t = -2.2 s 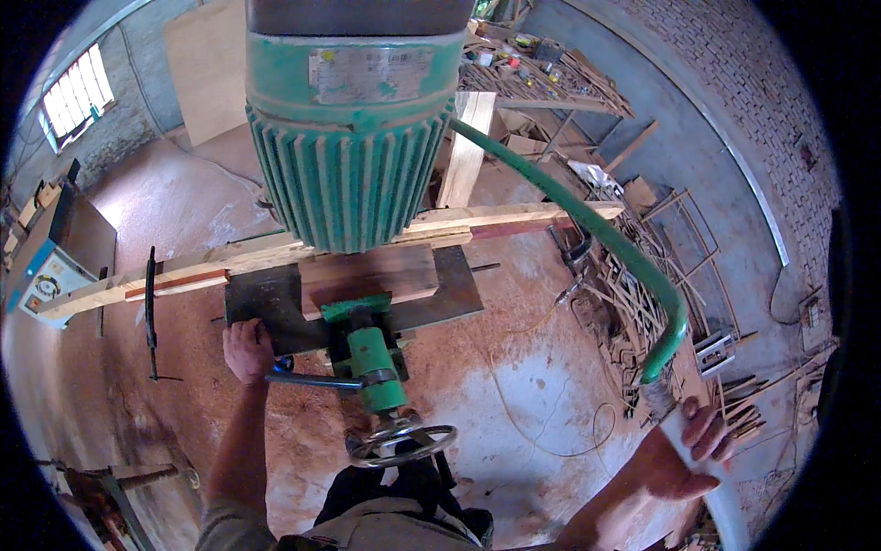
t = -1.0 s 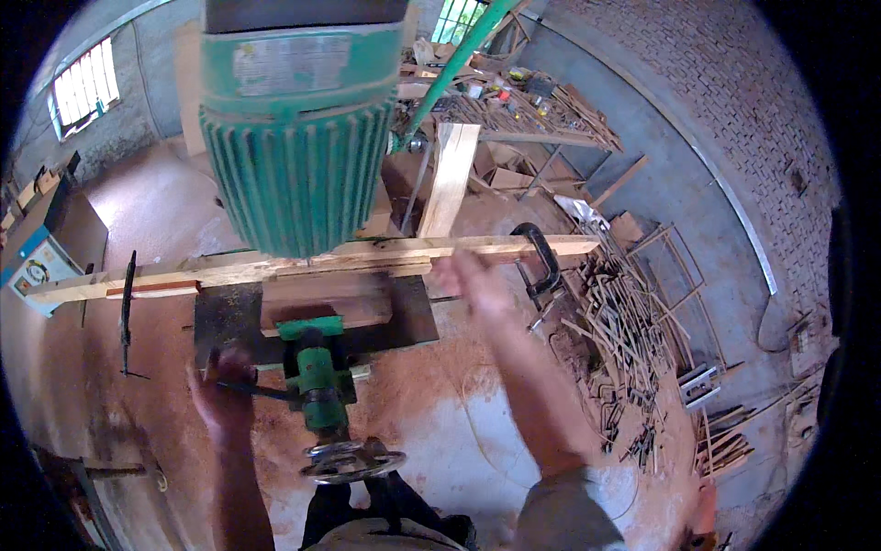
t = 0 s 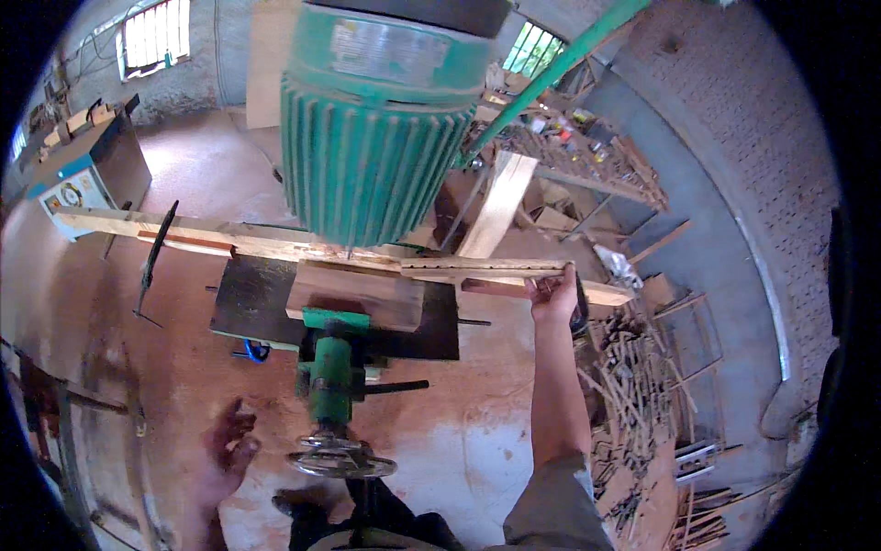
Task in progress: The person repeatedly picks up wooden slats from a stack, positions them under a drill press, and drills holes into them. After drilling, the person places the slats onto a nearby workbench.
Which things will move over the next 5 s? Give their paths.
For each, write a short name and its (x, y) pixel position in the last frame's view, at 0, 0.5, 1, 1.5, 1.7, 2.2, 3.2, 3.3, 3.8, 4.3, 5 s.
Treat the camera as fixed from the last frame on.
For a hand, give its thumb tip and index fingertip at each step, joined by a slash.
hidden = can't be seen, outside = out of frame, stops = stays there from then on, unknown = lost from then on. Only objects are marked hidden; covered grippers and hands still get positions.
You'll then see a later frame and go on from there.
pale wooden slat with holes: (489, 267) (145, 417) (103, 478) hidden hidden hidden hidden hidden hidden hidden hidden
left hand: (261, 448)/(240, 406) (149, 500)/(106, 463) (123, 532)/(108, 521) unknown
right hand: (570, 265)/(555, 265) (152, 431)/(141, 376) (75, 428)/(79, 421) (112, 426)/(117, 425) (102, 426)/(108, 427) (86, 477)/(90, 477) (73, 484)/(74, 480) (71, 484)/(73, 480) unknown

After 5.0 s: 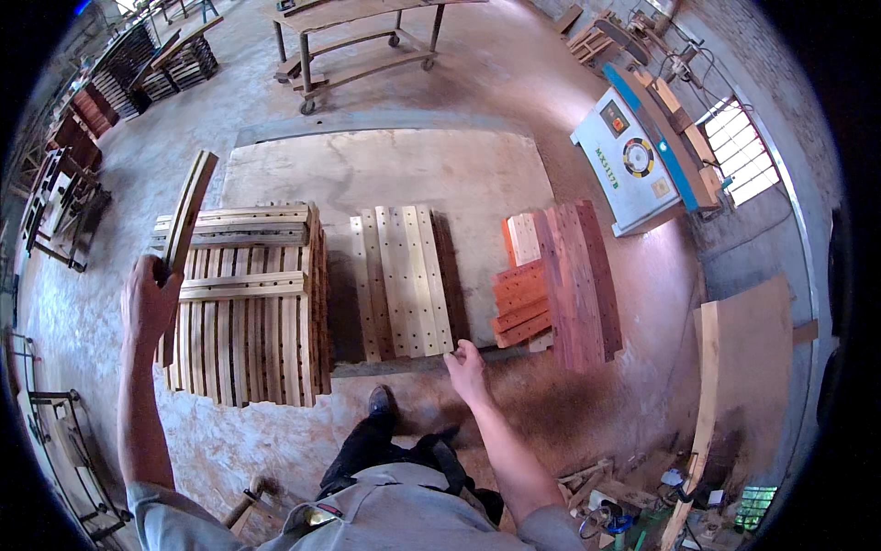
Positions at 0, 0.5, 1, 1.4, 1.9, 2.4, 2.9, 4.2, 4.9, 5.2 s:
pale wooden slat with holes: (231, 287) (232, 288) (234, 318) (233, 337) (236, 334) (236, 334) (236, 334) hidden hidden hidden
pale wooden slat with holes: (179, 244) (177, 269) (177, 269) (177, 269) (177, 269) (177, 269) (177, 269) hidden hidden hidden
pale wooden slat with holes: (432, 280) (432, 280) (432, 280) (432, 280) (440, 280) (473, 352) (574, 481) (659, 545) outside (668, 517)
left hand: (173, 278)/(161, 272) (236, 309)/(236, 269) (238, 332)/(245, 309) (241, 355)/(246, 328) (364, 423)/(363, 388) (448, 370)/(450, 356) (588, 481)/(591, 463) (669, 534)/(665, 528) outside/(667, 548) (689, 515)/(689, 511)
right hand: (444, 355)/(458, 341) (445, 354)/(453, 341) (443, 352)/(451, 342) (444, 348)/(444, 342) (460, 336)/(453, 343) (502, 441)/(494, 430) (557, 541)/(563, 526) (647, 548)/(645, 543) outside outside

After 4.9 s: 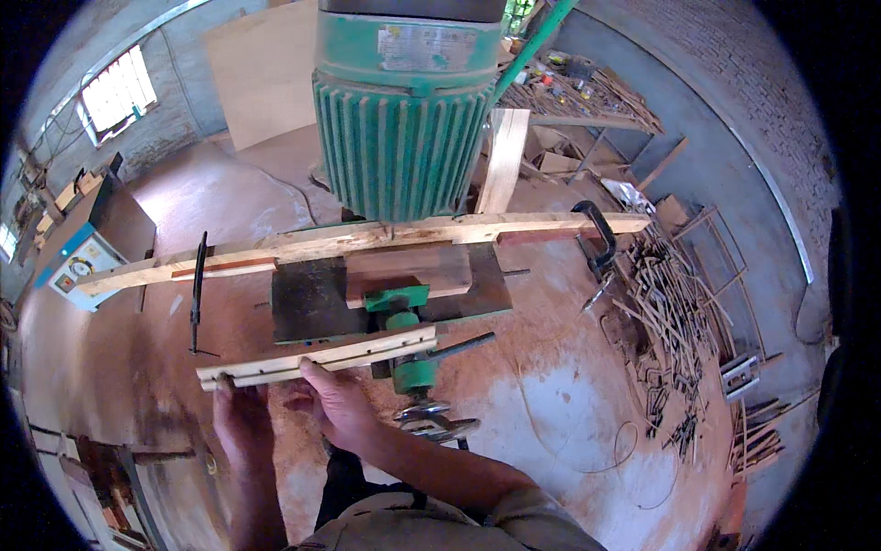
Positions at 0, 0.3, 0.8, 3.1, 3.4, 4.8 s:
green feed lever with pale grip: (542, 36) (542, 36) (542, 36) hidden (675, 102) (622, 280)
pale wooden slat with holes: (319, 358) (270, 288) (278, 262) (345, 262) stops
left hand: (217, 384)/(228, 366) (193, 311)/(201, 301) (218, 257)/(225, 257) (290, 263)/(297, 267) stops
right hand: (310, 364)/(298, 358) (443, 335)/(450, 308) (451, 296)/(448, 251) unknown

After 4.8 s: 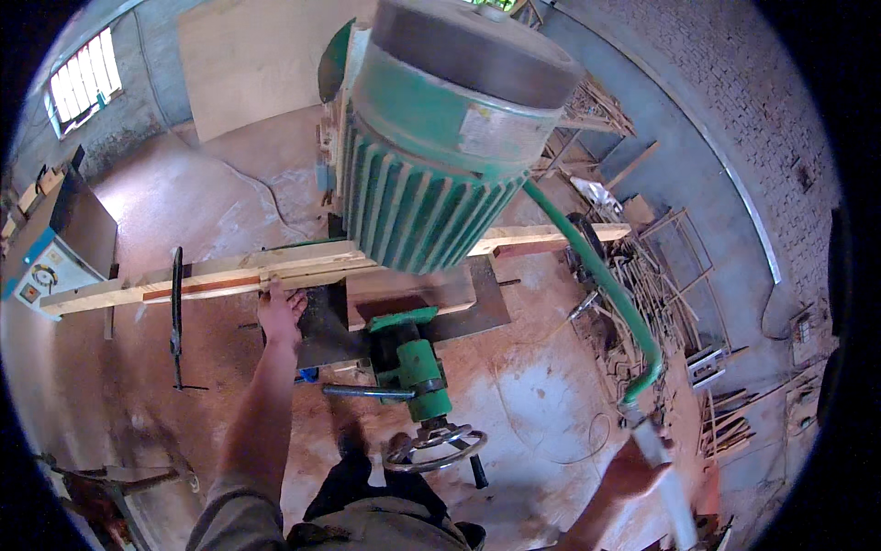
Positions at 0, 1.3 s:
green feed lever with pale grip: (626, 306) (541, 75)
left hand: (275, 280)/(281, 283) (297, 278)/(295, 282)
right hand: (671, 469)/(674, 440) (509, 307)/(502, 310)

